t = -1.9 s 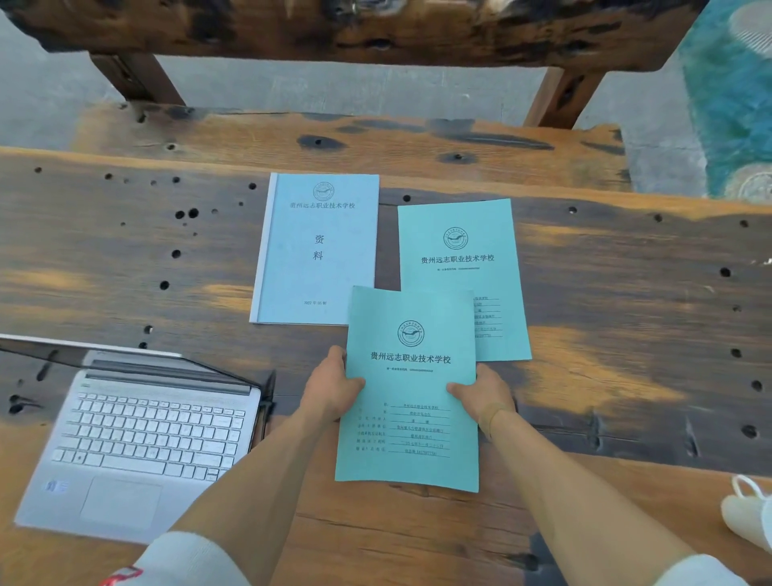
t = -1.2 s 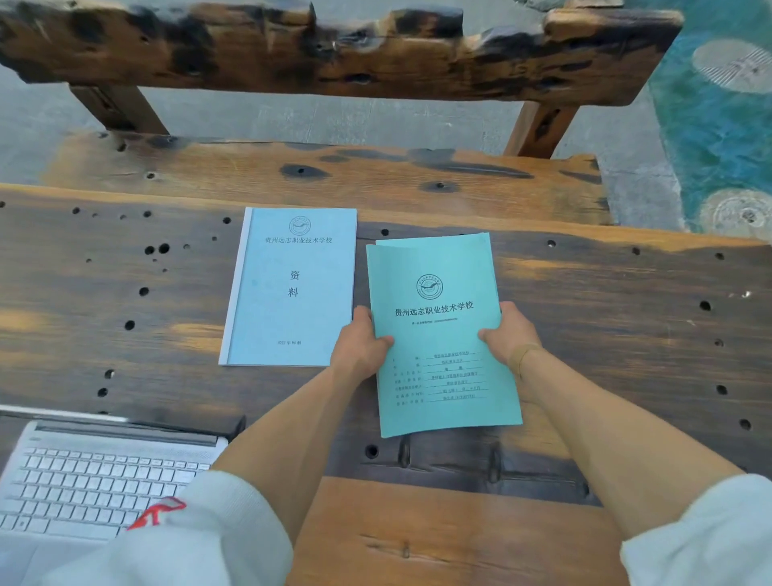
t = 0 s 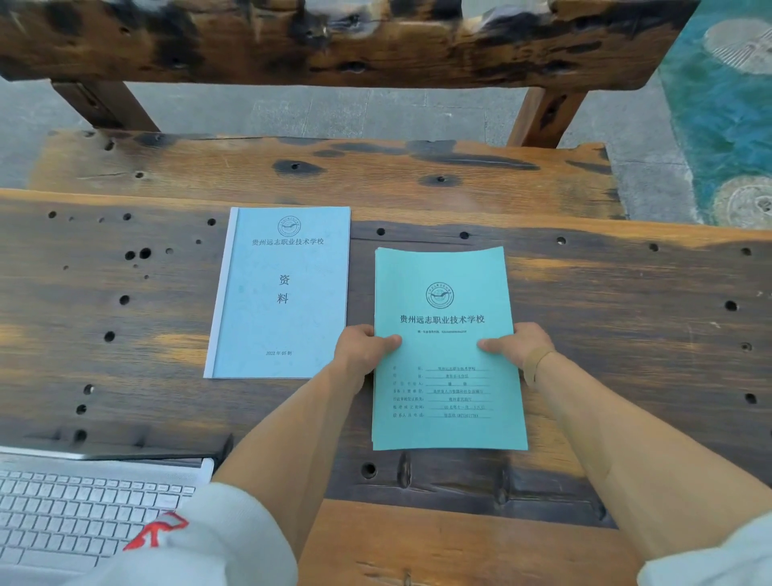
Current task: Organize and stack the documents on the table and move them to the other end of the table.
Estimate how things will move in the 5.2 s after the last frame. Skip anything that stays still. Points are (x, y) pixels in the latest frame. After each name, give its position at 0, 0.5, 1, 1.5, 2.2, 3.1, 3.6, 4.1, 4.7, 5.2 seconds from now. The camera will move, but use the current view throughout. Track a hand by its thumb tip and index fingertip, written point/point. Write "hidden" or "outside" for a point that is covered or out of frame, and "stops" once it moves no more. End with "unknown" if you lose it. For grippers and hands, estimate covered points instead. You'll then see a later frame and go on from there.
green booklet: (448, 348) (405, 369) (306, 306) (295, 298) (318, 318) outside outside outside outside outside
left hand: (397, 338)/(390, 343) (343, 351)/(342, 352) (240, 301)/(234, 287) (229, 297)/(225, 286) (280, 297)/(265, 309) outside/(407, 533) outside outside outside outside
right hand: (481, 343)/(494, 341) (449, 364)/(453, 356) (351, 300)/(355, 298) (335, 292)/(358, 283) (329, 307)/(373, 312) outside outside outside outside outside

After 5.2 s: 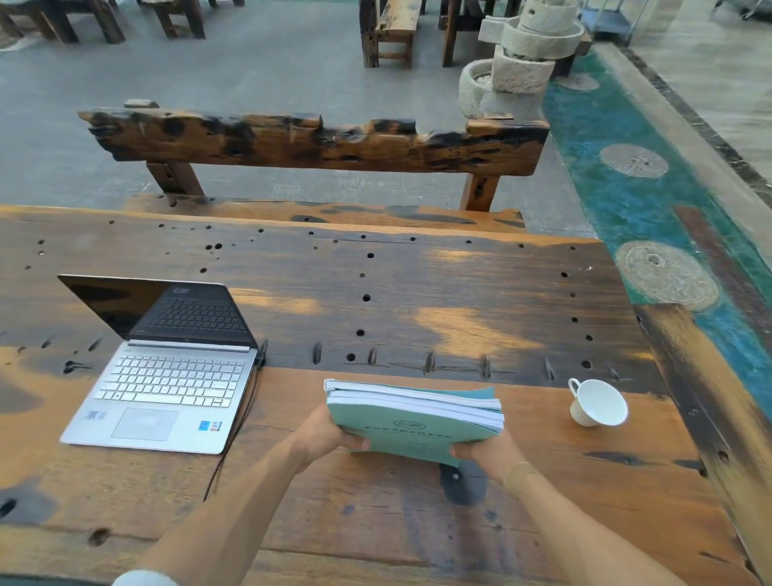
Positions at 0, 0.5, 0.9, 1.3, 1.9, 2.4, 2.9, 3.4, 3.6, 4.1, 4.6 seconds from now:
green booklet: (413, 430) (413, 431) (413, 425) (412, 407) (381, 432) (347, 513) outside outside outside outside outside
left hand: (365, 449)/(377, 411) (363, 448)/(378, 411) (359, 439)/(372, 411) (363, 422)/(370, 402) (328, 442)/(331, 427) (287, 555)/(276, 535) outside outside outside outside outside
right hand: (453, 453)/(452, 425) (462, 455)/(456, 428) (450, 450)/(450, 425) (444, 434)/(453, 416) (420, 433)/(421, 413) (391, 491)/(386, 461) outside/(269, 571) outside outside outside outside

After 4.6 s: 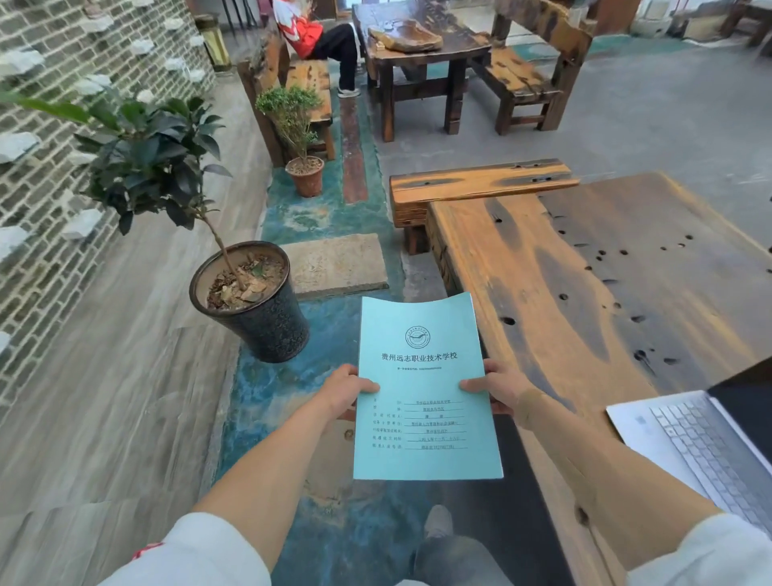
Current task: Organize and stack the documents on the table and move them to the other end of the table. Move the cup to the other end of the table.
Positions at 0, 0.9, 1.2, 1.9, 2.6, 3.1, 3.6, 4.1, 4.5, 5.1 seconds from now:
green booklet: (423, 388) (426, 262) (407, 235) (451, 197) (496, 213) (487, 222) stops
left hand: (373, 388)/(365, 379) (388, 253)/(385, 252) (375, 223)/(373, 222) (428, 182)/(428, 181) (485, 191)/(489, 191) (478, 199)/(482, 200) (478, 202)/(478, 204) (475, 200)/(482, 204) (488, 189)/(502, 186) (517, 201)/(549, 205)
right hand: (459, 384)/(462, 372) (452, 252)/(455, 245) (431, 228)/(437, 225) (475, 194)/(478, 194) (511, 220)/(515, 221) (496, 228)/(501, 234) (496, 230)/(500, 236) (485, 228)/(491, 231) (495, 217)/(518, 229) (517, 237)/(548, 252)

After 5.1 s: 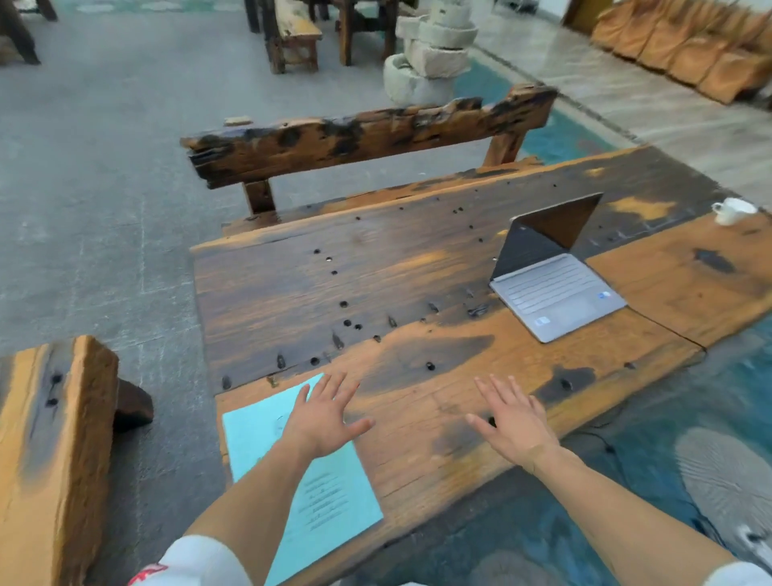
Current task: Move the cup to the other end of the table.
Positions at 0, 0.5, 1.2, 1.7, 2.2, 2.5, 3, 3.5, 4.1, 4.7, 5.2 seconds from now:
left hand: (380, 413)/(364, 370) (634, 390)/(610, 340) outside outside outside outside outside outside outside/(766, 182) (758, 206)/(725, 187) (730, 208)/(707, 201)
right hand: (477, 410)/(486, 372) (770, 442)/outside outside outside outside outside outside outside outside outside/(757, 183) (755, 210)/(731, 201)

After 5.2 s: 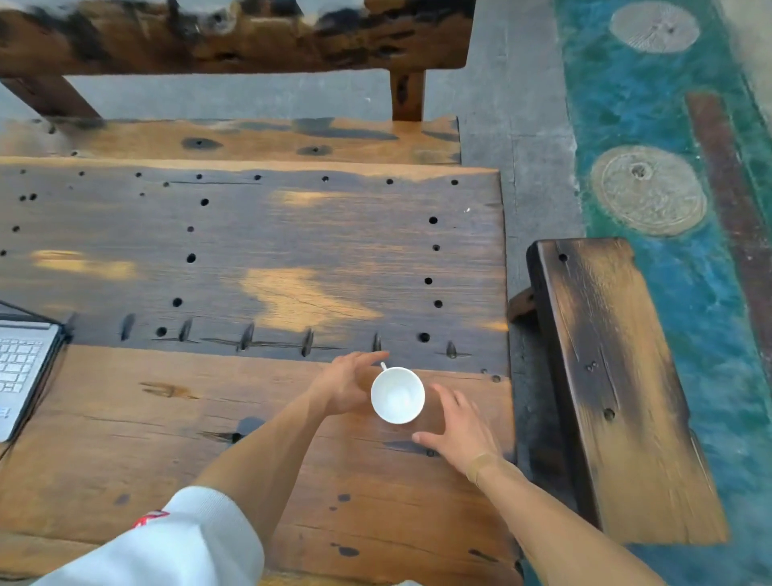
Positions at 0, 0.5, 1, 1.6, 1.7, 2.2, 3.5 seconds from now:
white cup: (397, 395) (404, 400) (409, 431) (447, 502) (458, 515) outside outside
left hand: (379, 395)/(386, 353) (381, 403)/(380, 398) (380, 440)/(380, 435) (414, 511)/(409, 508) (423, 524)/(419, 524) outside outside
right hand: (409, 432)/(432, 380) (403, 429)/(418, 379) (409, 477)/(420, 406) (453, 563)/(464, 478) (466, 577)/(473, 488) outside/(518, 568) outside

